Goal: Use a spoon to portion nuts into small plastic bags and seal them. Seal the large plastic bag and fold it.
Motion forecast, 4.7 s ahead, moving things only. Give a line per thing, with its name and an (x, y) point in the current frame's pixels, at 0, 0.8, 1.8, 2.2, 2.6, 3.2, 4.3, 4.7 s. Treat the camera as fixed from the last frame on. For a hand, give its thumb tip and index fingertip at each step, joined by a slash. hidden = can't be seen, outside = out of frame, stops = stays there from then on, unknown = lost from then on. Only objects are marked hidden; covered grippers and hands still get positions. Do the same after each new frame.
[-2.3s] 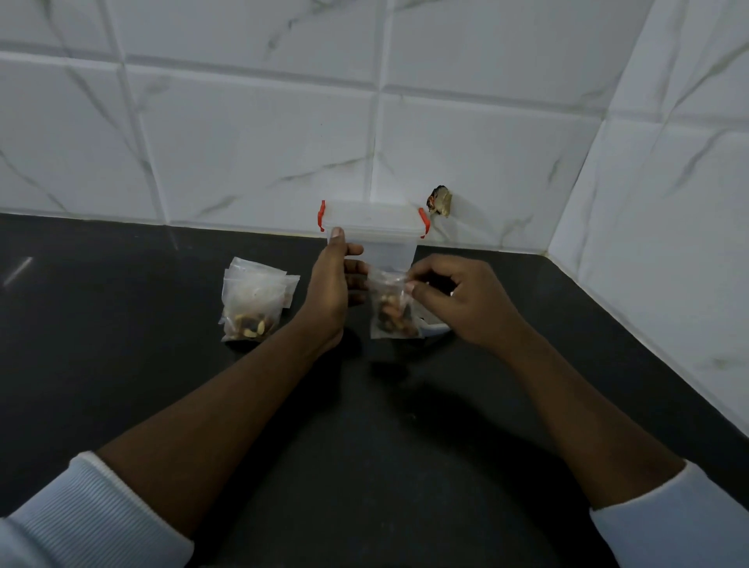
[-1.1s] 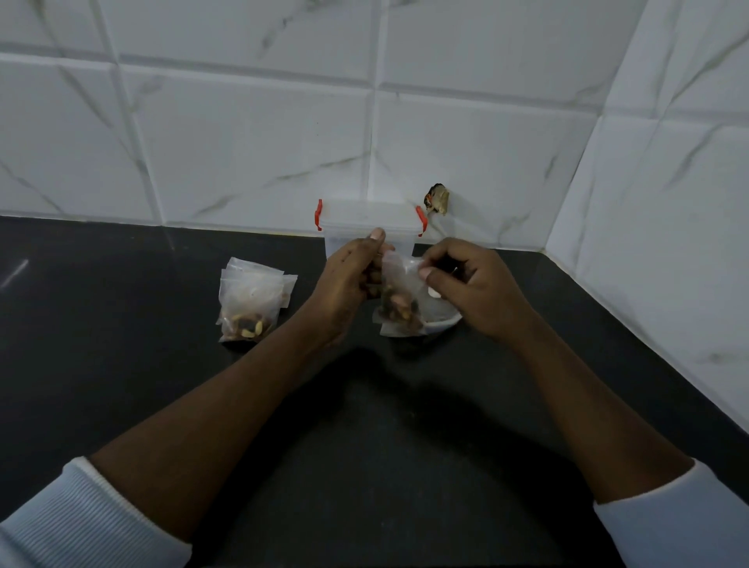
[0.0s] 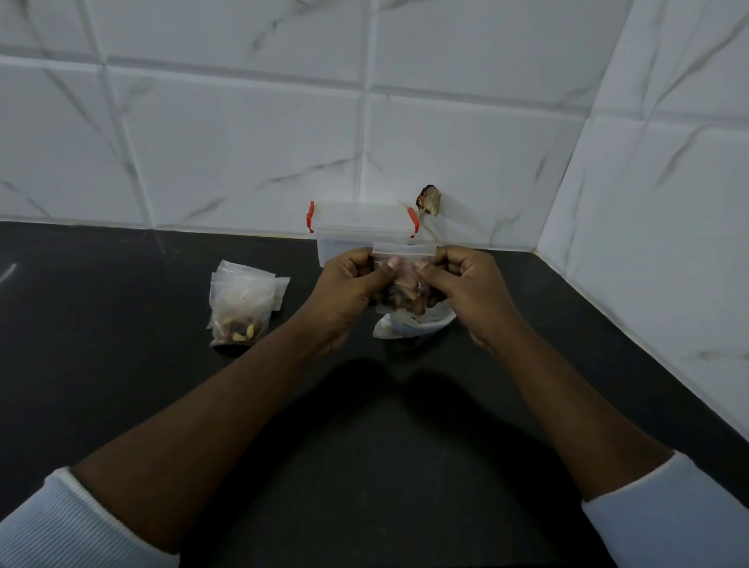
small clear bag of nuts: (405, 281) (406, 285) (402, 302) (407, 306) (403, 309) (386, 315) (231, 332) (232, 322)
left hand: (394, 266)/(405, 261) (384, 261)/(395, 278) (394, 273)/(396, 280) (394, 277)/(395, 283) (387, 275)/(385, 284) (386, 286)/(384, 285) (257, 288)/(261, 286) (362, 290)/(360, 284)
right hand: (419, 266)/(419, 276) (431, 261)/(429, 269) (417, 268)/(416, 278) (416, 273)/(416, 283) (408, 280)/(409, 289) (404, 286)/(400, 288) (396, 297)/(382, 293) (407, 282)/(393, 281)

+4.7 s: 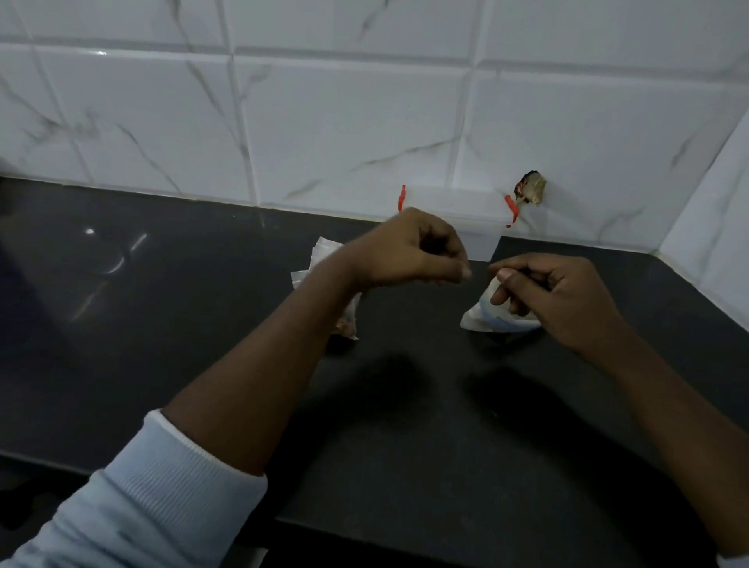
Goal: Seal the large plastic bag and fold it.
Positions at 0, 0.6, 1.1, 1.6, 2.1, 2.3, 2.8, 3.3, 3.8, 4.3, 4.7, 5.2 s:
large blue-zip plastic bag: (496, 312) (520, 304) (511, 289) (511, 285) (507, 283) (505, 284) (504, 294) (502, 305) (488, 301) (492, 283) (481, 286) (487, 289)
small white plastic spoon: hidden (536, 289) (518, 304) (534, 244) (527, 248) stops
left hand: (458, 276)/(456, 271) (497, 321)/(489, 309) (474, 305)/(476, 298) (468, 296)/(470, 289) (460, 295)/(469, 285) (459, 296)/(469, 284) (461, 286)/(457, 256) (462, 301)/(465, 279) (444, 265)/(439, 269) (440, 272)/(439, 265) (439, 279)/(430, 261) (454, 288)/(450, 267)
right hand: (507, 273)/(491, 270) (565, 308)/(549, 295) (552, 308)/(531, 302) (540, 257)/(537, 256) (523, 263)/(525, 262) (531, 258)/(528, 252) (558, 272)/(549, 275) (550, 292)/(548, 288) (538, 298)/(528, 276) (554, 274)/(554, 269) (566, 284)/(558, 269) (528, 292)/(541, 285)

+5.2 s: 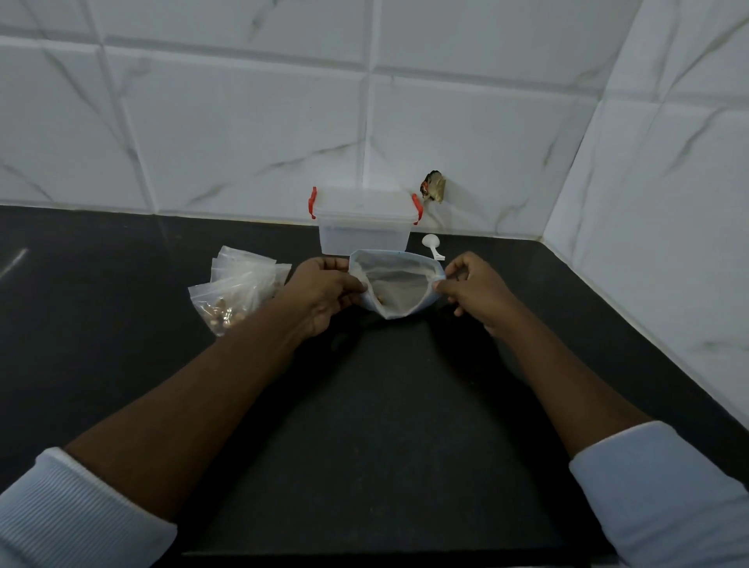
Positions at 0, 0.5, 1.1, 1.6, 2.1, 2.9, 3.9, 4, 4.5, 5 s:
left hand: (365, 287)/(359, 267) (349, 277)/(345, 265) (363, 276)/(365, 271) (366, 277)/(359, 274) (355, 259)/(364, 263) (347, 263)/(348, 259) (365, 272)/(365, 267) (362, 274)/(361, 266) (360, 262)/(354, 262) (379, 271)/(376, 270)
right hand: (434, 284)/(445, 276) (448, 277)/(449, 265) (454, 281)/(448, 274) (450, 273)/(451, 275) (444, 270)/(442, 260) (463, 261)/(457, 257) (448, 267)/(436, 266) (445, 271)/(431, 271) (436, 273)/(444, 277) (441, 277)/(429, 257)

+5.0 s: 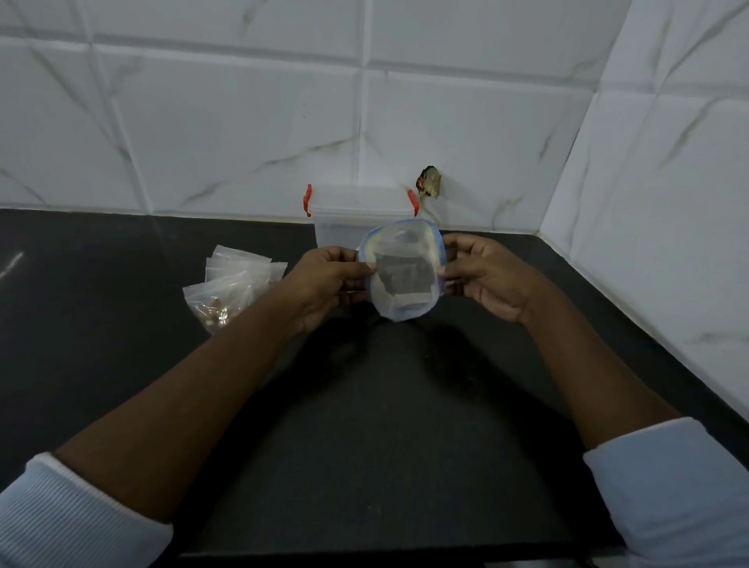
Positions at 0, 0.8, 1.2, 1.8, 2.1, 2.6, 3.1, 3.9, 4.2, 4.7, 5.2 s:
left hand: (374, 268)/(372, 267) (342, 269)/(340, 256) (354, 247)/(359, 257) (363, 253)/(355, 267) (370, 275)/(362, 261) (345, 264)/(341, 259) (364, 251)/(358, 250) (369, 271)/(369, 264) (364, 263)/(364, 254) (367, 255)/(372, 259) (364, 270)/(358, 251)
right hand: (438, 273)/(425, 253) (460, 262)/(450, 254) (451, 249)/(440, 256) (447, 250)/(451, 248) (441, 246)/(446, 251) (455, 259)/(456, 240) (437, 255)/(440, 252) (425, 249)/(423, 251) (436, 274)/(428, 253) (432, 246)/(441, 268) (440, 258)/(438, 246)

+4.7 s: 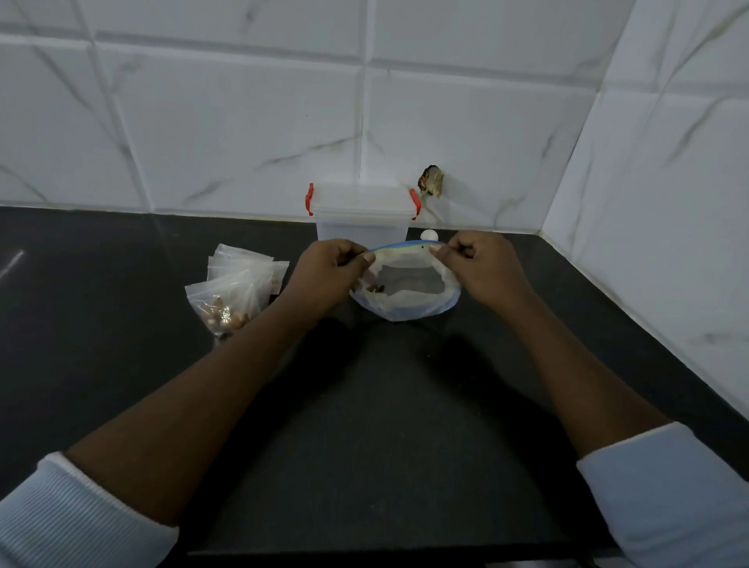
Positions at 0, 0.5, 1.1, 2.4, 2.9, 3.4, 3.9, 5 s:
large blue-zip plastic bag: (405, 282) (404, 266) (399, 266) (409, 269) (408, 271) (410, 254) (423, 257) (408, 240)
left hand: (370, 254)/(374, 258) (366, 269)/(360, 250) (365, 262)/(351, 238) (369, 230)/(360, 205) (427, 229)/(426, 225) (415, 196)/(414, 197) (397, 225)/(385, 195) (369, 293)/(350, 240)
right hand: (434, 246)/(443, 267) (443, 257)/(441, 246) (438, 258)/(443, 243) (455, 241)/(455, 234) (463, 284)/(453, 266) (468, 306)/(465, 303) (453, 237)/(453, 241) (418, 182)/(409, 187)

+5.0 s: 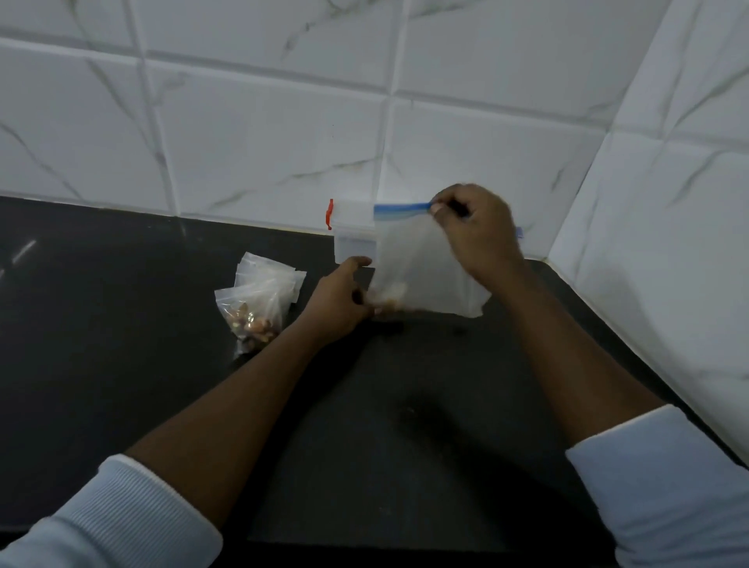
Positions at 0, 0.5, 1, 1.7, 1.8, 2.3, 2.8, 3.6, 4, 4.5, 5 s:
large blue-zip plastic bag: (427, 263) (421, 290) (422, 348) (418, 337) (418, 337) (418, 337) (418, 337) (425, 330) stops
left hand: (382, 308)/(368, 257) (359, 294)/(365, 279) (370, 304)/(371, 281) (403, 312)/(396, 288) (406, 324)/(395, 292) (411, 338)/(391, 294) (415, 344)/(396, 296) (420, 312)/(423, 317) (440, 308)/(434, 316) (432, 309)/(430, 320) (432, 304)/(432, 316)
right hand: (437, 210)/(428, 214) (443, 273)/(431, 269) (484, 290)/(480, 295) (423, 328)/(420, 296) (422, 337)/(419, 303) (433, 328)/(425, 299) (442, 339)/(436, 304) (470, 315)/(461, 306) (462, 295)/(459, 299) stops

